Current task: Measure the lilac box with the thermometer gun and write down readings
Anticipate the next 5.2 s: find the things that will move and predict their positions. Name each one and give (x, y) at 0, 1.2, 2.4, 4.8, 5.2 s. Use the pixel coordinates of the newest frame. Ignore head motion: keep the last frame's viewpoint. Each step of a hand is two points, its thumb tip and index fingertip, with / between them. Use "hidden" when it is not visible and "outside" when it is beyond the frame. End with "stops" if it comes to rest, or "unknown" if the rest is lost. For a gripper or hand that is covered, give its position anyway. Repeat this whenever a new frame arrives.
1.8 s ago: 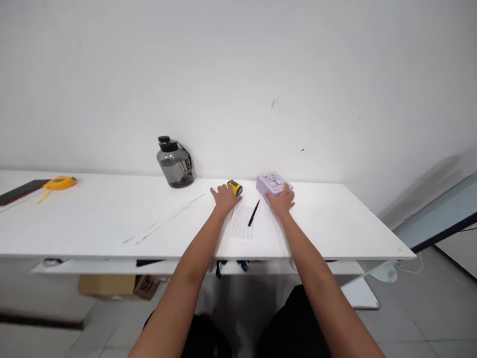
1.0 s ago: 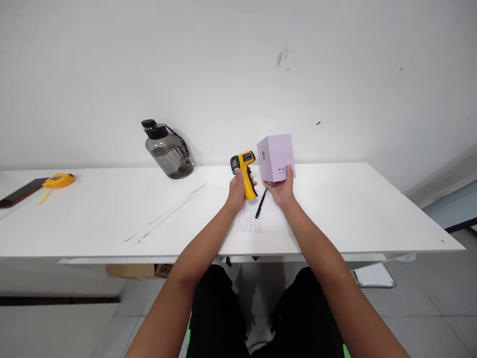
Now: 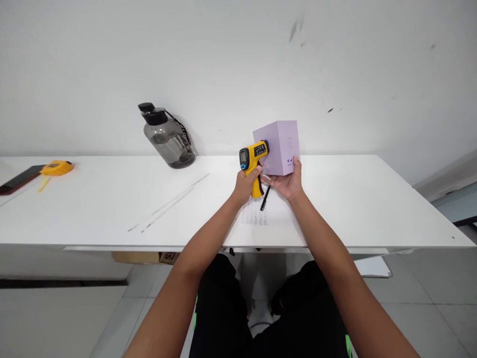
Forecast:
yellow and black thermometer gun: (254, 163) (252, 167) (250, 165) (242, 156) (236, 163)
lilac box: (278, 148) (277, 149) (278, 145) (302, 146) (300, 152)
left hand: (263, 165)/(262, 166) (259, 162)/(259, 170) (258, 161)/(259, 168) (250, 162)/(241, 160) (244, 166)/(235, 166)
right hand: (295, 155)/(277, 155) (293, 155)/(278, 157) (295, 152)/(279, 155) (306, 155)/(322, 155) (303, 155)/(320, 154)

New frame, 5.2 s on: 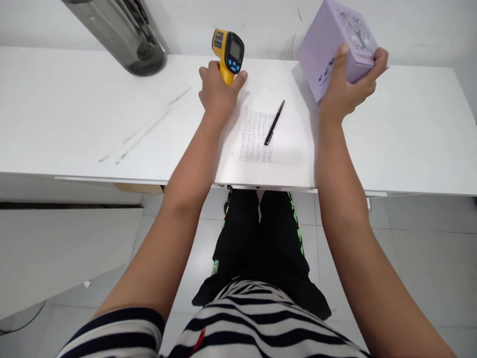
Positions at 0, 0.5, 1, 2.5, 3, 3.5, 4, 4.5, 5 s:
yellow and black thermometer gun: (227, 58) (236, 68) (237, 78) (231, 82) stops
lilac box: (337, 50) (334, 63) (330, 61) stops
black pen: (274, 123) (274, 123) (274, 123) (268, 112) (307, 116) (311, 106) stops
left hand: (241, 71)/(226, 70) (257, 75)/(241, 86) (257, 89)/(240, 92) (267, 107)/(273, 98) (271, 106)/(278, 95) (274, 110)/(282, 97) (275, 127)/(285, 91) (275, 105)/(279, 78) (273, 134)/(280, 95)
right hand: (347, 49)/(374, 50) (322, 68)/(360, 52) (286, 88)/(285, 79) (277, 107)/(280, 99) (278, 93)/(277, 124) (276, 101)/(282, 123) (275, 107)/(281, 122) (273, 104)/(282, 123) (274, 109)/(282, 123)

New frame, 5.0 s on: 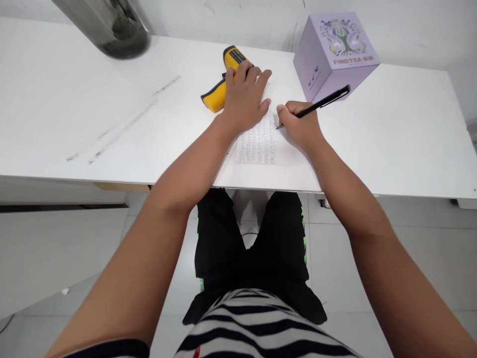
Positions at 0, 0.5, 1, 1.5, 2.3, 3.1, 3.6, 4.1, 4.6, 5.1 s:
black pen: (314, 107) (312, 105) (313, 105) (313, 104) (313, 103) (314, 99) (314, 99) (351, 99) (301, 120) (292, 124)
left hand: (272, 133)/(280, 90) (275, 124)/(280, 78) (279, 108)/(279, 74) (276, 107)/(277, 73) (276, 98)/(274, 83) (271, 99)/(271, 85) (274, 101)/(271, 82) (271, 99)/(270, 84) (267, 99)/(270, 82) (264, 93)/(271, 74)
right hand: (274, 105)/(283, 122) (276, 108)/(284, 122) (277, 104)/(287, 121) (276, 104)/(288, 120) (280, 106)/(290, 120) (281, 108)/(294, 120) (281, 107)/(291, 122) (328, 67)/(307, 87) (291, 100)/(285, 96) (289, 109)/(278, 107)

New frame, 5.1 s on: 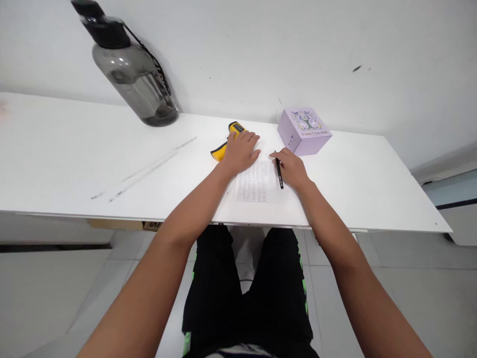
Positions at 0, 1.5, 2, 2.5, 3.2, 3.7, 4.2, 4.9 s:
yellow and black thermometer gun: (230, 137) (240, 128) (254, 124) (267, 136) (266, 130) (267, 134) stops
lilac box: (303, 131) (303, 131) (304, 130) (304, 130) (303, 115) (296, 115) (292, 121) (290, 124)
black pen: (279, 171) (257, 170) stops
left hand: (257, 150)/(262, 138) (246, 142)/(231, 120) (252, 141)/(246, 119) (259, 149)/(259, 128) (277, 144)/(270, 141) (278, 135)/(271, 142) (277, 134)/(271, 143) (278, 135)/(272, 146)
right hand: (276, 160)/(268, 158) (287, 148)/(289, 139) (294, 144)/(317, 131) (288, 146)/(321, 132) (324, 129)/(302, 135) (312, 131)/(294, 132) (307, 134)/(288, 138) (304, 137)/(287, 140)

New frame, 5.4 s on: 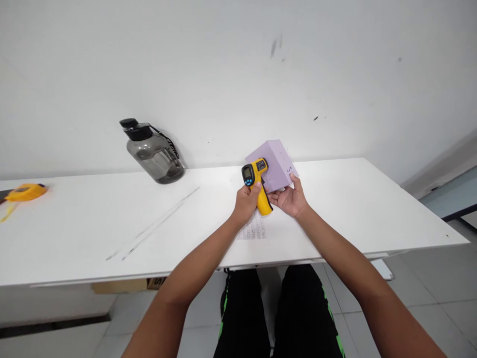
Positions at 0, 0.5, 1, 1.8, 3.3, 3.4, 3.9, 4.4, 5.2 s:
yellow and black thermometer gun: (256, 181) (254, 181) (254, 180) (254, 181) (248, 179) (241, 176) (230, 176) (229, 179) (230, 192)
lilac box: (274, 165) (274, 165) (273, 166) (273, 166) (273, 166) (275, 163) (306, 151) (286, 170) (288, 175)
black pen: (249, 213) (249, 213) (249, 213) (249, 213) (249, 213) (249, 213) (249, 213) (249, 213) (251, 232)
left hand: (263, 180)/(263, 187) (261, 178)/(263, 187) (261, 178)/(262, 187) (261, 178)/(263, 187) (256, 175)/(259, 183) (251, 172)/(253, 179) (238, 176)/(232, 180) (243, 183)/(230, 180) (217, 183)/(215, 178)
right hand: (289, 172)/(276, 178) (289, 171)/(276, 177) (289, 171)/(277, 177) (289, 172)/(276, 177) (293, 171)/(277, 176) (298, 170)/(280, 175) (306, 167)/(321, 164) (286, 179)/(308, 161) (245, 218)/(245, 210)

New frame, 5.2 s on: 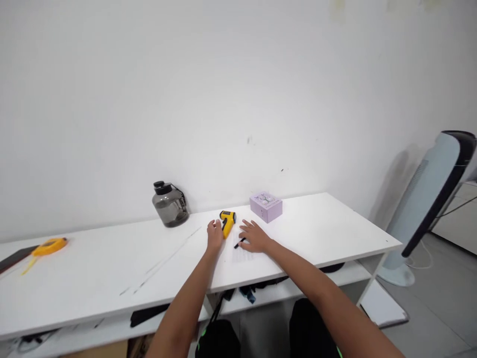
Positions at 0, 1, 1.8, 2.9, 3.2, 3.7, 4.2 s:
black pen: (241, 242) (247, 250) (258, 226) stops
left hand: (218, 218)/(217, 215) (232, 233)/(227, 223) (238, 234)/(227, 224) (230, 235)/(227, 225) stops
right hand: (240, 244)/(240, 239) (249, 235)/(250, 220) (252, 223)/(254, 232) stops

